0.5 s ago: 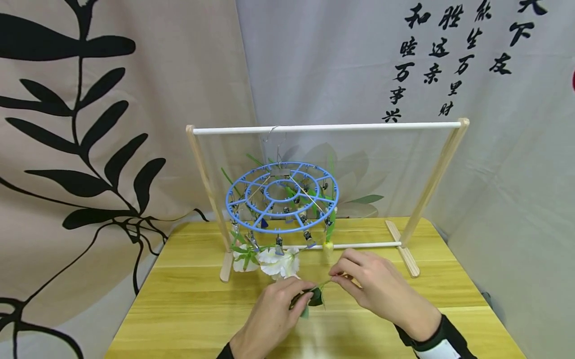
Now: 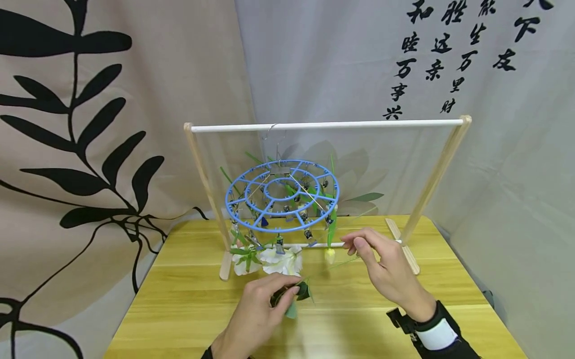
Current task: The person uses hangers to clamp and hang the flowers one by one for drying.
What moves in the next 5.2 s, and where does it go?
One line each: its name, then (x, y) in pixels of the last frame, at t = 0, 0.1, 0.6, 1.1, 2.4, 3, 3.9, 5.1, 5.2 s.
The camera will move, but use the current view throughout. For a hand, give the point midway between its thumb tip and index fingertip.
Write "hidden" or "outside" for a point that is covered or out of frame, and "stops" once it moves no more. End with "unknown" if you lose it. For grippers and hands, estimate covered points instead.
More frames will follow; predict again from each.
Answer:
blue rose with leafy stem: (298, 288) (292, 285) (270, 260) (268, 257) (269, 263) (270, 265) (267, 266) (273, 265) (273, 265)
left hand: (297, 285) (292, 281) (268, 260) (263, 256) (263, 263) (263, 264) (263, 263) (271, 262) (270, 262)
right hand: (345, 241) (344, 237) (297, 245) (275, 246) (280, 240) (280, 240) (280, 242) stops

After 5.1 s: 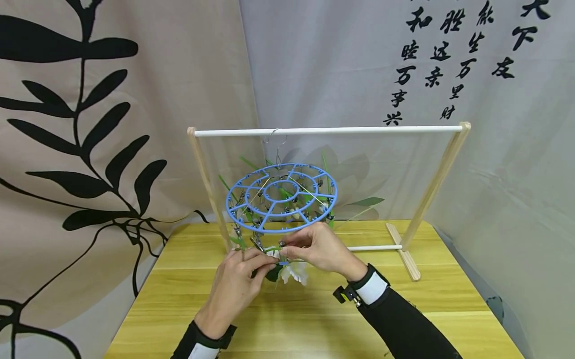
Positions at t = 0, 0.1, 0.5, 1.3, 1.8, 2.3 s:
blue rose with leafy stem: (273, 268) (273, 268) (272, 270) (269, 269) (262, 271) (257, 272)
left hand: (271, 266) (271, 266) (269, 265) (264, 266) (259, 267) (255, 267)
right hand: (278, 248) (279, 248) (288, 249) (320, 247) (336, 261) (350, 268)

